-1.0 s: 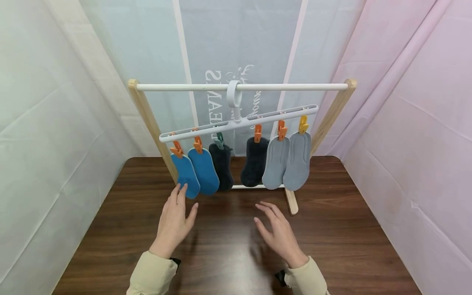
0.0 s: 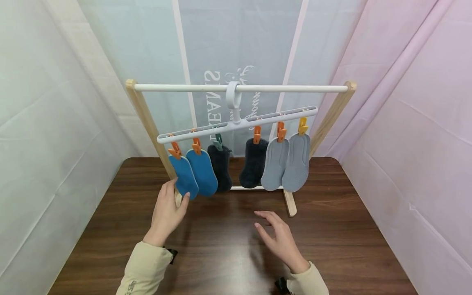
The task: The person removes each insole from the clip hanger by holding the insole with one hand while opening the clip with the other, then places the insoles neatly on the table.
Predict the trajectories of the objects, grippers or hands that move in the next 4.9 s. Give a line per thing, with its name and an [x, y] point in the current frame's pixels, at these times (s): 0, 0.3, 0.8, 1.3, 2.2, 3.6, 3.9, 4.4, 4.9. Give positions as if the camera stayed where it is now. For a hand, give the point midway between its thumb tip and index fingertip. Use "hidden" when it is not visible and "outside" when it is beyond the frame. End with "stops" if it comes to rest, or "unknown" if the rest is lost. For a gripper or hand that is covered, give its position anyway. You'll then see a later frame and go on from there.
blue insole: [184, 177] [184, 177] [184, 177] [184, 177] [186, 176] [189, 185] [190, 189] stops
left hand: [184, 188] [182, 185] [180, 177] [176, 172] [182, 168] [186, 177] stops
right hand: [258, 221] [260, 222] [258, 224] [262, 225] [264, 227] [260, 224] [257, 223] [250, 219] [243, 213]

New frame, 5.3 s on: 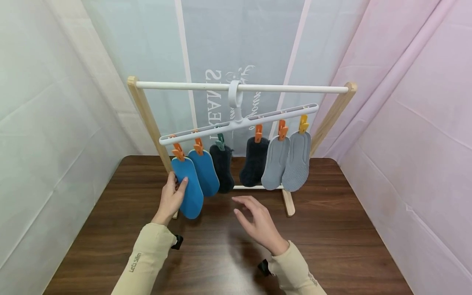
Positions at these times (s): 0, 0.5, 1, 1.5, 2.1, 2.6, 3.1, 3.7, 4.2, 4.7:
right hand: [236, 207] [229, 199] [221, 194] [215, 191] [209, 183] [206, 177] [197, 171] [186, 163] [181, 157] [179, 153]

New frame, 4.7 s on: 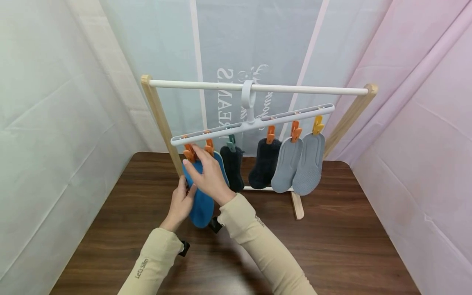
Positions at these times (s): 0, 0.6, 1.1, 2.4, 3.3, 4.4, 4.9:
blue insole: [200, 195] [200, 195] [201, 195] [200, 206] [200, 215] [201, 224] [202, 226]
orange clip: [189, 153] [189, 152] [188, 151] [187, 150] [180, 150] [181, 155] [181, 149]
left hand: [196, 184] [197, 184] [197, 184] [197, 193] [198, 201] [199, 212] [202, 214]
right hand: [189, 153] [186, 150] [185, 150] [187, 149] [179, 149] [184, 157] [188, 165]

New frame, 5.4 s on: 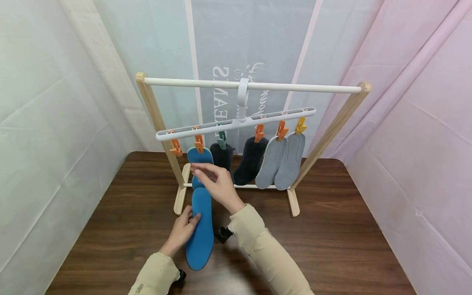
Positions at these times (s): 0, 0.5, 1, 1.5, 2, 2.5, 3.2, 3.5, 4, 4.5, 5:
blue insole: [201, 229] [211, 238] [213, 240] [218, 243] [216, 244] [220, 246] stops
left hand: [202, 215] [207, 221] [208, 224] [211, 227] [211, 228] [213, 229] [211, 230] [213, 230] [212, 229] [211, 215] [209, 205]
right hand: [195, 169] [205, 173] [211, 177] [221, 183] [224, 186] [225, 187] [223, 187] [225, 187] stops

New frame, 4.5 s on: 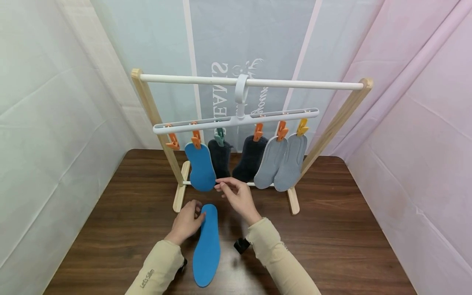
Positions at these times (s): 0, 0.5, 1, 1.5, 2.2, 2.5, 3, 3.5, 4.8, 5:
left hand: [206, 212] [204, 201] [200, 195] [197, 189] [192, 181] [190, 177] [188, 169] [188, 162] [189, 156] [188, 156]

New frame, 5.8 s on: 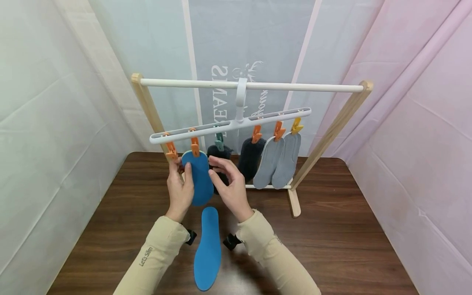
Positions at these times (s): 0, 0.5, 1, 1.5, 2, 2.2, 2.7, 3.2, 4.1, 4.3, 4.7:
blue insole: [199, 177] [199, 179] [199, 181] [199, 181] [200, 182] [200, 182] [200, 182] [201, 183] [201, 192] [201, 193] [199, 196]
left hand: [189, 162] [190, 163] [190, 163] [190, 163] [189, 162] [190, 163] [190, 163] [191, 165] [193, 174] [193, 176] [191, 179]
right hand: [212, 166] [208, 158] [202, 152] [200, 148] [199, 146] [198, 146] [196, 145] stops

